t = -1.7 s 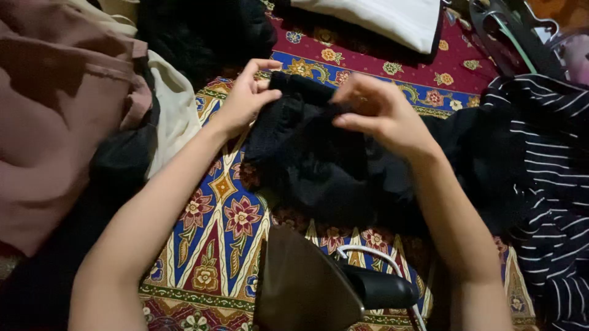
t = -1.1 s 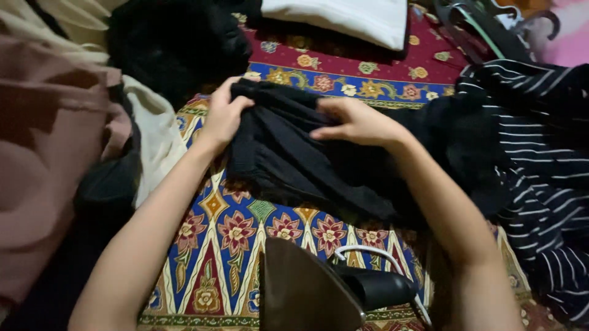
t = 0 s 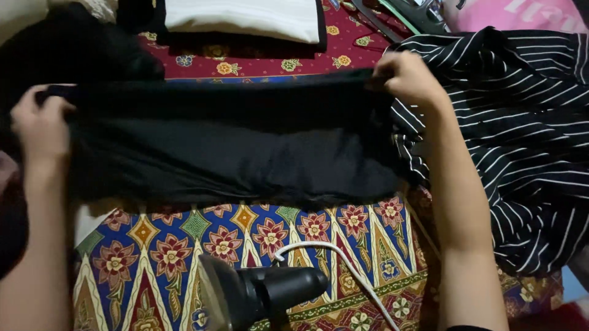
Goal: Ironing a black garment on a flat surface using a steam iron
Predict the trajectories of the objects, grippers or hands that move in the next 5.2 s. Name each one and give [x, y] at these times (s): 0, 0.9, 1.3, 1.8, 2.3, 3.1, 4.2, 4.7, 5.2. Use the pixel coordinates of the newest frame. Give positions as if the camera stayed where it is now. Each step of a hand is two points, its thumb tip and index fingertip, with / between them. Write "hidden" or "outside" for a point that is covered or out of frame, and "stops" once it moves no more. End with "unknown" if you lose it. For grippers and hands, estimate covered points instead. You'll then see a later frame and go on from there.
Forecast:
black garment: [235, 140] [278, 108] [256, 156] [247, 150] [239, 147] [258, 149] [258, 163] [255, 167] [261, 158]
left hand: [68, 102]/[69, 89] [34, 96]/[36, 95] [107, 111]/[76, 92] [104, 110]/[83, 111] [108, 107]/[94, 114] [115, 114]/[75, 91] [118, 148]/[110, 134] [130, 129]/[120, 117] [138, 106]/[86, 79]
right hand: [394, 83]/[374, 78] [515, 68]/[521, 48] [388, 77]/[394, 65] [408, 115]/[412, 107] [388, 112]/[399, 113] [373, 136]/[386, 111] [356, 144]/[367, 122] [363, 121]/[355, 99] [351, 116]/[353, 80]

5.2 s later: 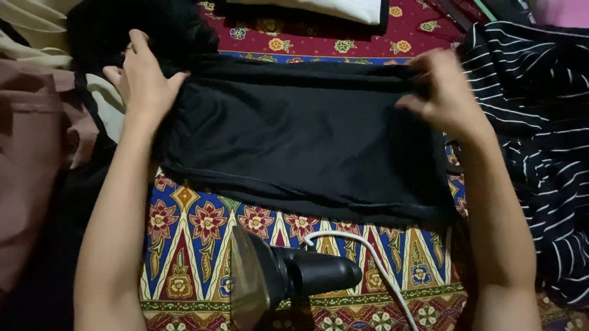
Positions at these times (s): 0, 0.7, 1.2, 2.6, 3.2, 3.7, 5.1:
black garment: [299, 138] [295, 134] [287, 136] [282, 150] [282, 140] [279, 141] [286, 146]
black iron with white cord: [285, 276] [405, 240] [363, 140] [274, 116] [379, 121] [338, 111] [262, 88]
left hand: [188, 72]/[146, 41] [208, 83]/[208, 72] [206, 83]/[209, 66] [181, 84]/[198, 69] [178, 84]/[194, 69] [176, 86]/[188, 69] [181, 88]/[187, 74]
right hand: [401, 105]/[411, 66] [420, 273]/[390, 214] [348, 140]/[367, 130] [240, 108]/[255, 85] [356, 109]/[364, 94] [310, 101]/[318, 80] [222, 83]/[244, 56]

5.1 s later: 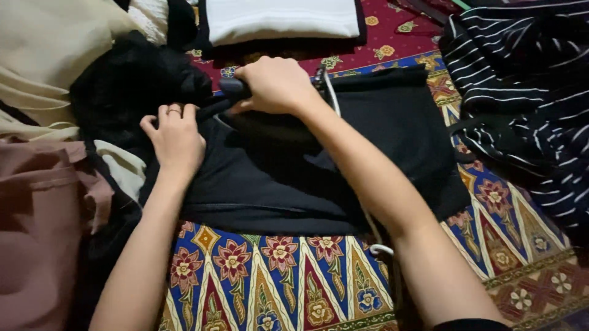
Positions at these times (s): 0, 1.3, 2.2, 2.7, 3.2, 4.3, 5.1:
black garment: [299, 164] [291, 164] [288, 163] [292, 167] [293, 156] [292, 154] [292, 170]
black iron with white cord: [267, 112] [259, 119] [346, 129] [272, 131] [388, 151] [378, 184] [275, 157]
left hand: [189, 129]/[193, 114] [181, 132]/[188, 116] [180, 132]/[187, 116] [180, 134]/[188, 117] [183, 132]/[188, 118] [176, 132]/[188, 118] [175, 129]/[190, 116]
right hand: [229, 116]/[245, 86] [220, 118]/[238, 90] [322, 126]/[328, 107] [233, 131]/[256, 104] [368, 150]/[392, 137] [360, 186]/[373, 173] [232, 157]/[253, 130]

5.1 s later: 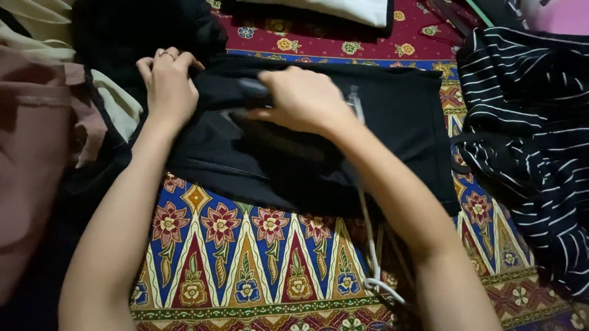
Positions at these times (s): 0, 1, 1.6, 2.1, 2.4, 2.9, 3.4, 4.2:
black garment: [294, 147] [299, 142] [296, 139] [295, 143] [298, 144] [297, 136] [298, 142] [303, 138]
black iron with white cord: [287, 127] [281, 88] [414, 103] [305, 96] [287, 91] [405, 123] [297, 109] [402, 127]
right hand: [245, 117]/[270, 95] [241, 76]/[261, 49] [388, 86]/[418, 82] [266, 88]/[287, 65] [244, 86]/[276, 66] [386, 112]/[409, 110] [253, 99]/[279, 73] [377, 113]/[396, 109]

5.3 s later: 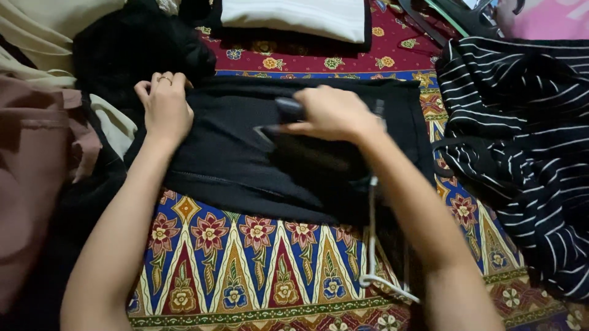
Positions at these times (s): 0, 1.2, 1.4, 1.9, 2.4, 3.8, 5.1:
black iron with white cord: [315, 140] [297, 123] [356, 139] [348, 152] [268, 118] [278, 107] [268, 122]
right hand: [289, 132]/[303, 117] [267, 111]/[278, 98] [335, 126]/[343, 117] [322, 145]/[333, 127] [232, 107]/[252, 81] [242, 98]/[261, 78] [234, 111]/[236, 69]

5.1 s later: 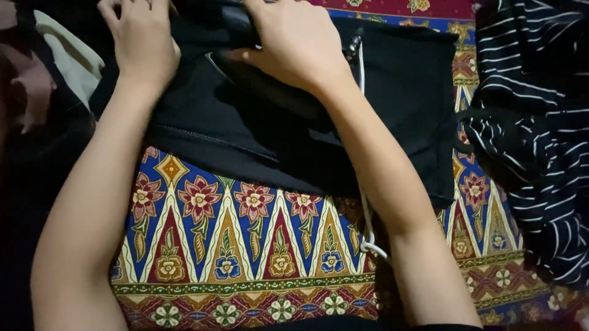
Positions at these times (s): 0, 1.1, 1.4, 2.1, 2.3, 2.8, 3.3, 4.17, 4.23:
black garment: [290, 120] [301, 113] [293, 113] [289, 103] [287, 101] [287, 98] [298, 113] [291, 111] [291, 112]
black iron with white cord: [274, 74] [301, 83] [278, 68] [367, 66] [365, 52] [374, 127] [322, 69] [316, 76] [309, 73]
right hand: [232, 55]/outside [257, 68]/[284, 33] [235, 41]/[255, 5] [336, 39]/[363, 11] [333, 23]/outside [340, 120]/[359, 95] [284, 51]/[308, 23] [274, 60]/[301, 31] [269, 56]/[295, 26]

